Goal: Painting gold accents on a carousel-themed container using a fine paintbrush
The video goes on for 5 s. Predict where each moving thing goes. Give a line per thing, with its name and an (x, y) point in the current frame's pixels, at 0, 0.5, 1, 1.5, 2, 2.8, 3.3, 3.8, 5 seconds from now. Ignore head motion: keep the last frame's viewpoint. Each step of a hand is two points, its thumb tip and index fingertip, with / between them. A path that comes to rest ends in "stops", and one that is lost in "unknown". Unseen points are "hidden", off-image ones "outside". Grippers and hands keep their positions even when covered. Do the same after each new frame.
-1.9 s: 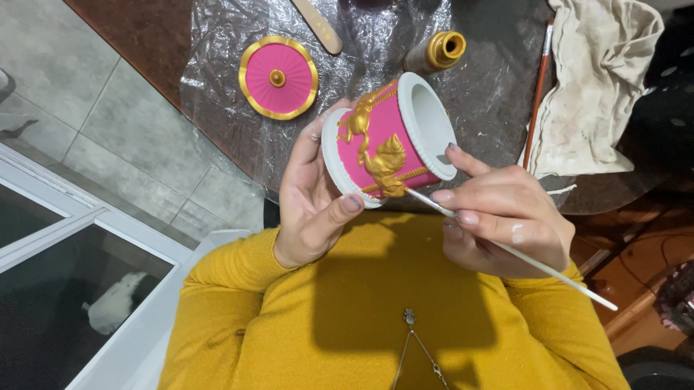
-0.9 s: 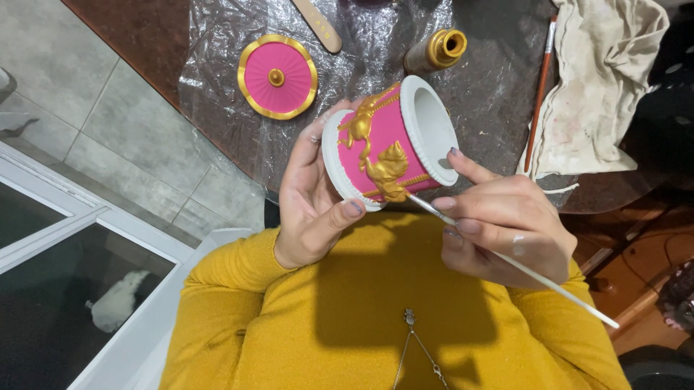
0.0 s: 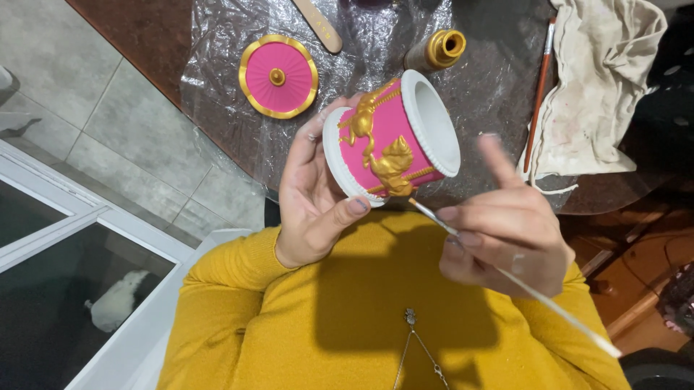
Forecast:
pink carousel container with gold horses: (390, 138) (374, 132) (366, 130) (366, 131) (406, 196) (393, 142) (396, 143) (397, 143) (357, 133)
white fine paintbrush: (514, 278) (472, 275) (470, 279) (454, 173) (481, 193) (632, 96) (517, 123) (517, 121) (542, 182)
left hand: (361, 202)/(336, 106) (370, 203)/(308, 110) (368, 202)/(300, 112) (364, 206)/(299, 110) (407, 238)/(402, 144) (381, 191)/(381, 149) (393, 193)/(367, 133) (398, 188)/(370, 131) (380, 166)/(387, 168)
right hand: (449, 254)/(462, 233) (449, 226)/(443, 233) (439, 221)/(429, 231) (360, 204)/(449, 133) (433, 241)/(447, 171) (550, 75)/(537, 73) (472, 116)/(487, 88) (474, 111)/(487, 87) (479, 178)/(500, 176)

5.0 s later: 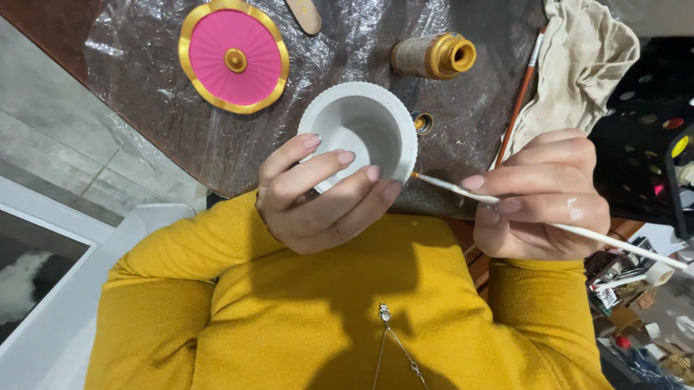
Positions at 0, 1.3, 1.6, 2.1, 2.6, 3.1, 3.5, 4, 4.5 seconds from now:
pink carousel container with gold horses: (359, 139) (364, 137) (365, 136) (366, 137) (365, 137) (365, 136) (374, 156) (388, 194) (406, 226)
white fine paintbrush: (555, 222) (549, 225) (548, 228) (551, 224) (550, 226) (551, 226) (651, 184) (509, 175) (515, 210)
left hand: (383, 182)/(392, 186) (394, 174)/(392, 184) (392, 174)/(393, 183) (390, 178)/(394, 186) (386, 181)/(394, 186) (385, 177)/(393, 185) (376, 200)/(351, 171) (393, 231)/(362, 153) (399, 246)/(390, 173)
right hand: (489, 207)/(509, 206) (488, 205)/(498, 212) (492, 204)/(495, 216) (491, 199)/(500, 211) (489, 200)/(502, 210) (488, 204)/(495, 214) (666, 192)/(680, 198) (412, 254)/(467, 168) (429, 269)/(474, 208)

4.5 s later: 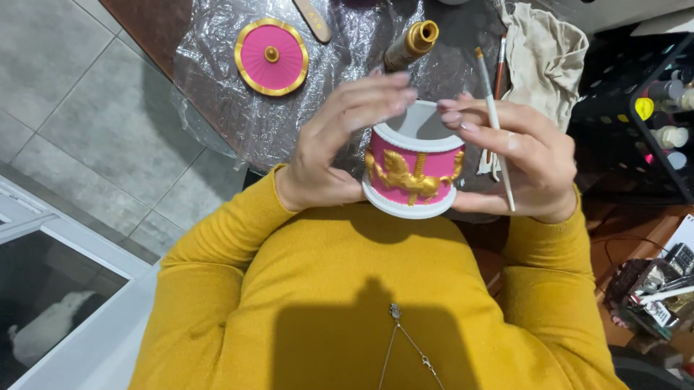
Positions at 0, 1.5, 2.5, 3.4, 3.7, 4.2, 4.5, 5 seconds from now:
pink carousel container with gold horses: (414, 160) (395, 126) stops
white fine paintbrush: (496, 128) (507, 210) (505, 215) (510, 220) (536, 164) (532, 174) (530, 181) (535, 184)
left hand: (412, 187)/(396, 105) (395, 153)/(367, 95) (387, 152)/(365, 96) (395, 158)/(368, 98) (390, 155)/(368, 98) (390, 155)/(368, 97) stops
right hand: (439, 202)/(463, 128) (462, 217)/(460, 180) (460, 216)/(457, 188) (462, 223)/(454, 197) (486, 160)/(484, 155) (477, 166)/(476, 158) (477, 172)/(472, 165) (483, 173)/(472, 170)

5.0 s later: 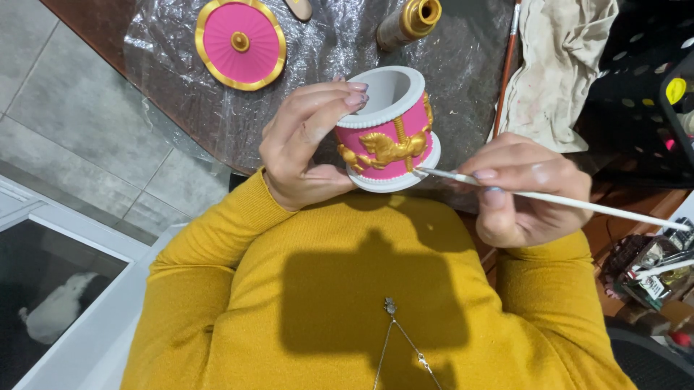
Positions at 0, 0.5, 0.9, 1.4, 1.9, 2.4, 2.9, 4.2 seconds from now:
pink carousel container with gold horses: (386, 130) (379, 121) (373, 118) (373, 117) (359, 104) (362, 101) (362, 98) (364, 163)
white fine paintbrush: (549, 197) (534, 191) (512, 184) (507, 190) (479, 101) (461, 95) (457, 92) (557, 174)
left hand: (386, 168)/(353, 98) (380, 153)/(348, 108) (368, 139)/(350, 108) (376, 145)/(353, 107) (369, 137)/(324, 93) (362, 139)/(332, 95) (368, 134)/(336, 94) (396, 194)/(359, 130)
right hand: (489, 183)/(476, 177) (483, 172)/(481, 167) (461, 158)/(460, 159) (458, 166)/(455, 165) (446, 94)/(447, 91) (430, 95)/(434, 91) (426, 88)/(431, 86) (502, 151)/(516, 152)

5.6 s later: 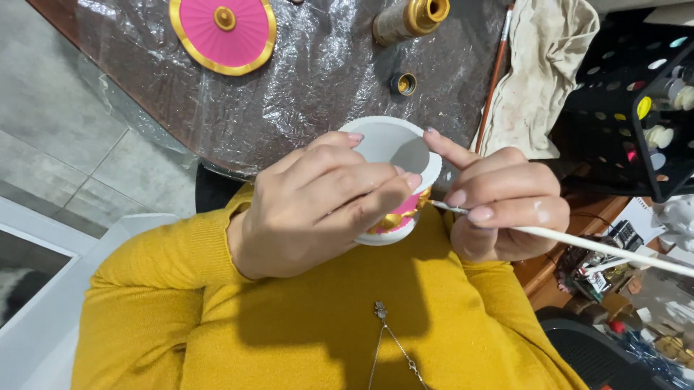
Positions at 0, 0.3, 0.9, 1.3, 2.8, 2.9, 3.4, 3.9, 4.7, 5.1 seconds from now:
white fine paintbrush: (564, 237) (562, 243) (557, 243) (559, 245) (564, 240) (562, 241) (560, 241) (566, 243) (588, 250) (480, 178)
left hand: (400, 195)/(411, 179) (400, 189)/(405, 182) (390, 194)/(411, 182) (395, 191)/(407, 180) (400, 216)/(407, 169) (399, 217)/(407, 167) (397, 209)/(408, 166) (402, 228)/(407, 168) (414, 231)/(398, 146) (406, 228)/(408, 139)
right hand: (484, 227)/(475, 215) (478, 229)/(474, 220) (477, 227)/(469, 218) (478, 227)/(471, 221) (478, 232)/(475, 215) (475, 226)/(467, 214) (472, 227)/(463, 213) (472, 227)/(464, 218) (540, 241)/(541, 213) (413, 238)/(475, 143)

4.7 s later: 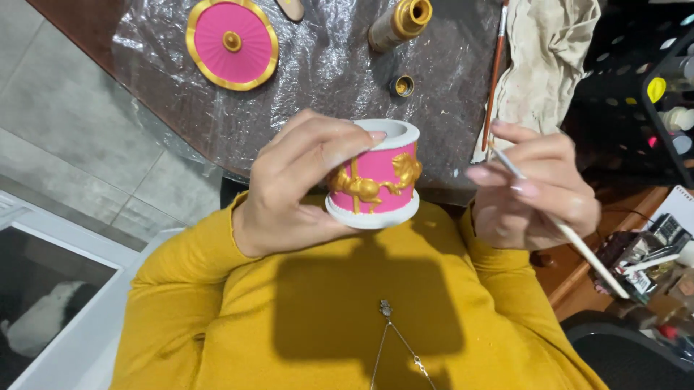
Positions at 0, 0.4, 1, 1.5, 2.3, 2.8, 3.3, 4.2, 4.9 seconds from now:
pink carousel container with gold horses: (373, 173) (376, 174) (352, 166) (338, 132) (362, 126) (364, 130) (369, 128) (362, 150) (362, 155)
white fine paintbrush: (558, 222) (453, 163) (516, 162) (461, 93) (467, 88) (462, 79) (565, 208) (525, 222) (528, 235)
left hand: (396, 217)/(371, 138) (390, 215)/(381, 131) (349, 201)/(330, 115) (339, 155)/(298, 91) (351, 162)/(330, 88) (361, 162)/(332, 92) (354, 174)/(343, 123) (342, 183)/(357, 185) (342, 193)/(359, 194)
right hand: (514, 218)/(512, 191) (400, 226)/(441, 129) (447, 206)/(530, 113) (431, 84)/(430, 78) (467, 55)/(440, 56) (446, 47)/(433, 49) (529, 196)/(544, 194) (483, 204)/(476, 201) (482, 225)/(478, 217)

